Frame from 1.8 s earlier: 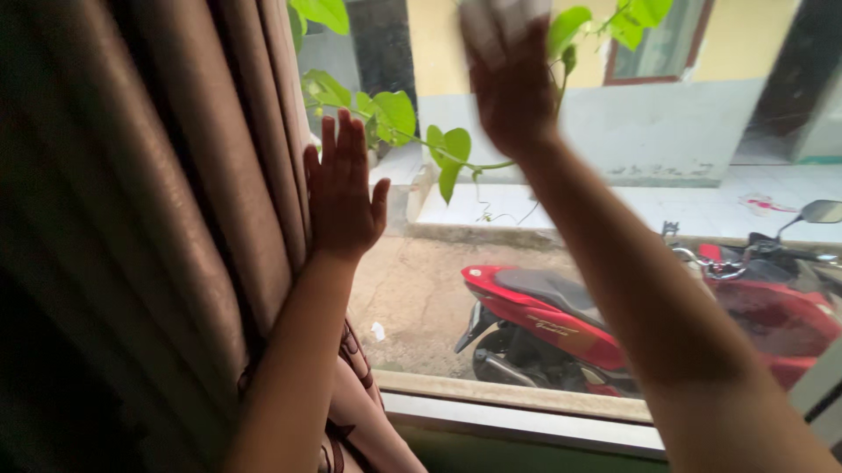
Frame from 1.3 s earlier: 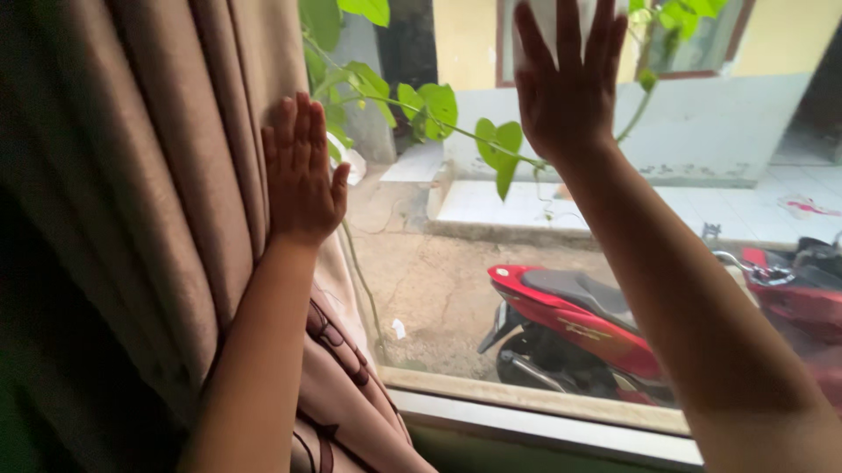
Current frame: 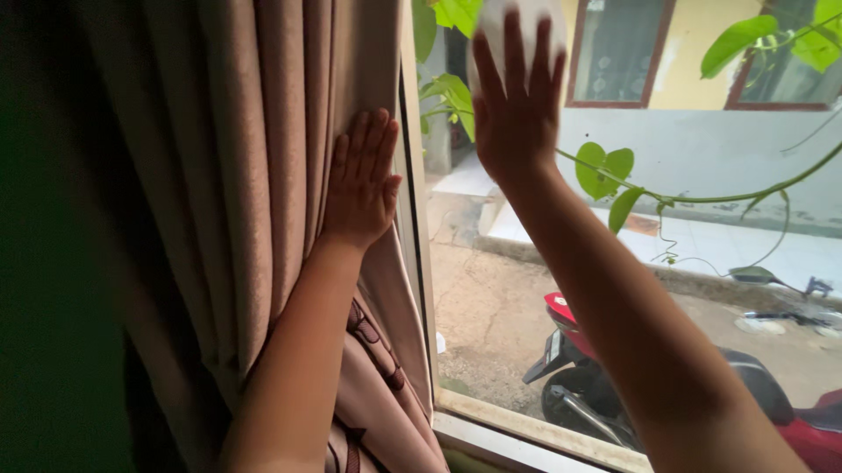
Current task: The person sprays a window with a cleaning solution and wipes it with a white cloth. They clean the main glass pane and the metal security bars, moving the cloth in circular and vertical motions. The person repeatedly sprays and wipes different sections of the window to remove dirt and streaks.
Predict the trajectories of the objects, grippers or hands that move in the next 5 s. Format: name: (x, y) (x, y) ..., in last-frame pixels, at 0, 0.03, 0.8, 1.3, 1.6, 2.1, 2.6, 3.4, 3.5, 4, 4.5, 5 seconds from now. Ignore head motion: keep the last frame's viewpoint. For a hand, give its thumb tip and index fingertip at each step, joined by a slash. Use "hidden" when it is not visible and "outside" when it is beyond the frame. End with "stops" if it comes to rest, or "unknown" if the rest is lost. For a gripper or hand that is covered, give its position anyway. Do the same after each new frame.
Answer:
white cloth: (520, 46) (506, 38) (520, 98) (528, 258) outside outside outside outside outside outside outside outside
pinkish-brown floral curtain: (257, 217) (255, 218) (258, 240) (322, 250) (388, 253) (756, 340) stops
left hand: (398, 171)/(392, 122) (399, 171)/(392, 121) (409, 185)/(390, 131) (484, 193)/(467, 137) (557, 199)/(542, 142) (788, 204)/(779, 122) outside outside outside outside outside outside
right hand: (473, 102)/(476, 44) (466, 88)/(470, 25) (514, 151)/(509, 105) (528, 283)/(517, 248) (796, 174)/outside (801, 173)/(831, 115) outside outside outside outside outside outside

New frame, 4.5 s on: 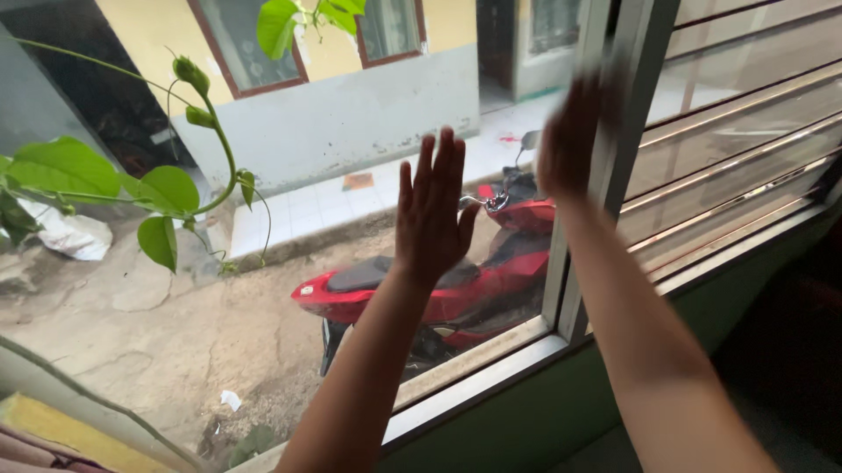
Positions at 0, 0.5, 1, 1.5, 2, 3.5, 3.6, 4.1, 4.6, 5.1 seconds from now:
white cloth: (592, 79) (462, 113) (441, 175) (390, 250) (266, 333) outside outside (116, 406) (158, 435) (353, 338)
pinkish-brown floral curtain: (24, 460) (24, 460) (24, 460) (24, 460) outside outside outside outside outside outside
left hand: (477, 201)/(455, 142) (399, 261)/(363, 216) (328, 319)/(286, 280) (273, 345)/(236, 304) (129, 391)/(69, 358) outside outside outside (56, 467)/(9, 429) (158, 417)/(124, 378)
right hand: (553, 122)/(577, 84) (436, 175)/(434, 134) (405, 223)/(409, 185) (371, 291)/(363, 259) (274, 354)/(240, 338) outside outside (153, 426)/(107, 411) (176, 458)/(146, 432) (318, 373)/(334, 338)

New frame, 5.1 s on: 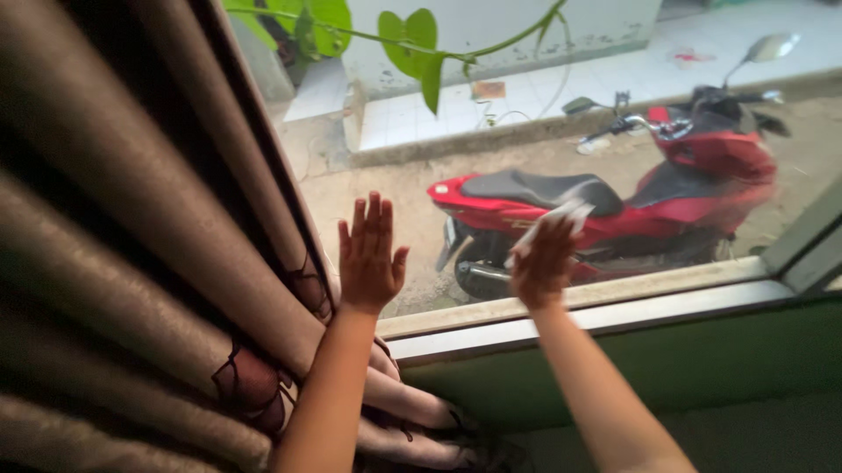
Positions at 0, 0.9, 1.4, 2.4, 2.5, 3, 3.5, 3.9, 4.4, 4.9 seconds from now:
white cloth: (555, 221) (565, 175) (750, 194) outside outside outside (806, 176) (804, 208) (682, 204) (737, 215)
pinkish-brown floral curtain: (151, 250) (517, 236) stops
left hand: (404, 241)/(384, 200) (579, 240)/(562, 193) (664, 247)/(652, 197) (730, 196)/(714, 140) (737, 189)/(720, 130) (754, 180)/(735, 118) (749, 228)/(741, 172) (729, 246)/(724, 193) (665, 259)/(653, 211) (679, 282)/(667, 233)
right hand: (510, 246)/(536, 216) (548, 219)/(562, 185) (704, 206)/(753, 184) outside outside outside (778, 178)/(826, 166) (772, 215)/(818, 201) (635, 238)/(682, 208) (689, 232)/(740, 216)

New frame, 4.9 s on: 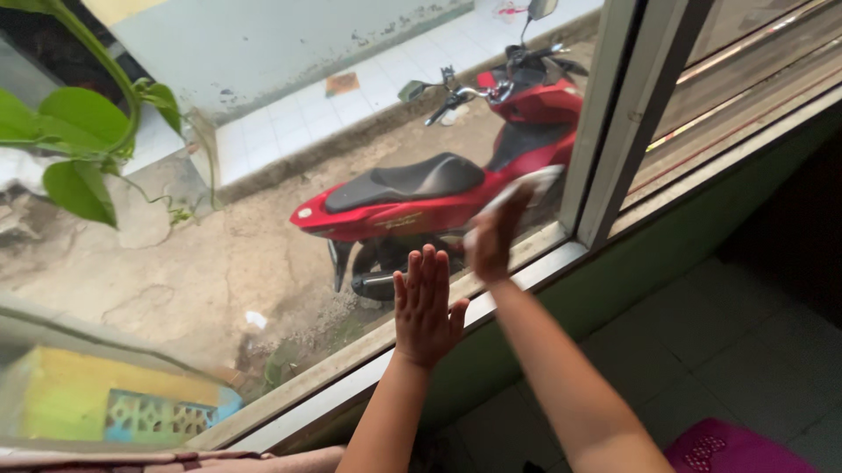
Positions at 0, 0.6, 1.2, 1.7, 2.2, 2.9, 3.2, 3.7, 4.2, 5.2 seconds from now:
white cloth: (516, 197) (540, 186) (559, 208) (540, 236) (514, 218) (420, 232) (387, 305) (324, 333) (250, 382) (151, 428)
pinkish-brown floral curtain: (224, 464) (224, 464) (224, 464) (224, 464) (224, 464) (224, 464) (224, 464) (224, 464) outside outside
left hand: (464, 297)/(438, 253) (489, 287)/(466, 241) (503, 285)/(484, 241) (498, 295)/(481, 252) (463, 306)/(439, 265) (383, 361)/(350, 330) (372, 359)/(340, 330) (313, 385)/(278, 358) (218, 457)/(172, 441) outside/(128, 468)
right hand: (483, 224)/(519, 197) (542, 200)/(564, 186) (555, 208)/(580, 200) (527, 229)/(552, 222) (471, 250)/(514, 214) (433, 263)/(408, 252) (404, 307)/(379, 297) (344, 329)/(320, 312) (286, 373)/(250, 370) (199, 433)/(149, 435)

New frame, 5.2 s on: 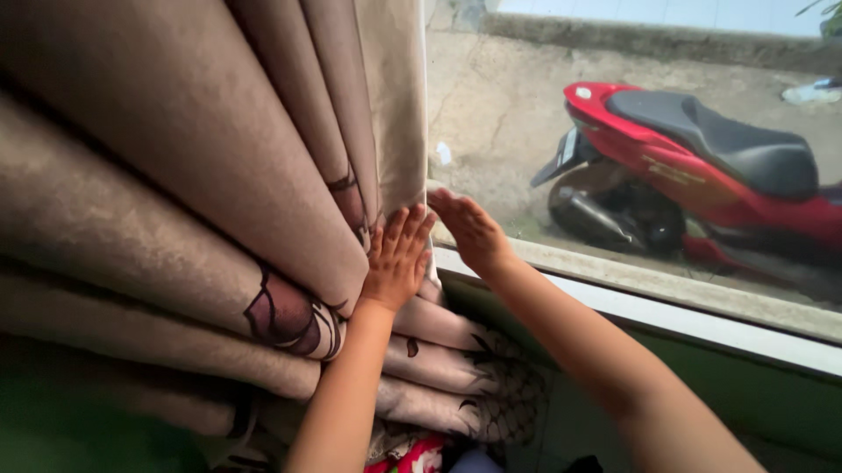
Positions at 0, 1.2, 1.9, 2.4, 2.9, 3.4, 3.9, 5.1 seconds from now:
white cloth: (439, 194) (579, 242) (675, 248) (681, 281) outside outside outside (429, 229)
pinkish-brown floral curtain: (237, 204) (268, 194) (352, 207) (801, 367) (801, 367) (801, 367) (801, 367) (259, 269)
left hand: (426, 251)/(427, 214) (440, 251)/(428, 212) (522, 262)/(508, 219) (641, 299)/(633, 250) (775, 361)/(797, 314) (840, 374)/outside outside (443, 270)/(421, 233)
right hand: (462, 228)/(438, 199) (600, 261)/(579, 241) (633, 268)/(664, 249) (645, 278)/(706, 282) outside outside outside (454, 252)/(429, 228)

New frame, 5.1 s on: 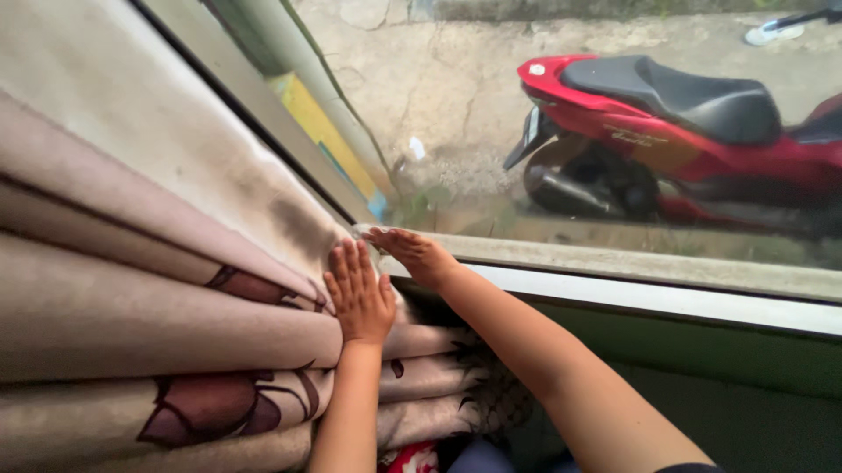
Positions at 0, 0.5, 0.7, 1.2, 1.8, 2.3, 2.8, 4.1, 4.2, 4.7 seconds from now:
white cloth: (372, 235) (528, 257) (668, 260) outside outside outside outside outside outside hidden
pinkish-brown floral curtain: (184, 309) (284, 250) (351, 255) hidden hidden hidden hidden hidden hidden hidden
left hand: (386, 274)/(357, 243) (493, 265)/(479, 225) (583, 282)/(586, 241) outside outside outside outside outside outside unknown
right hand: (401, 253)/(370, 234) (565, 285)/(537, 256) (689, 292)/(669, 263) outside outside outside outside unknown

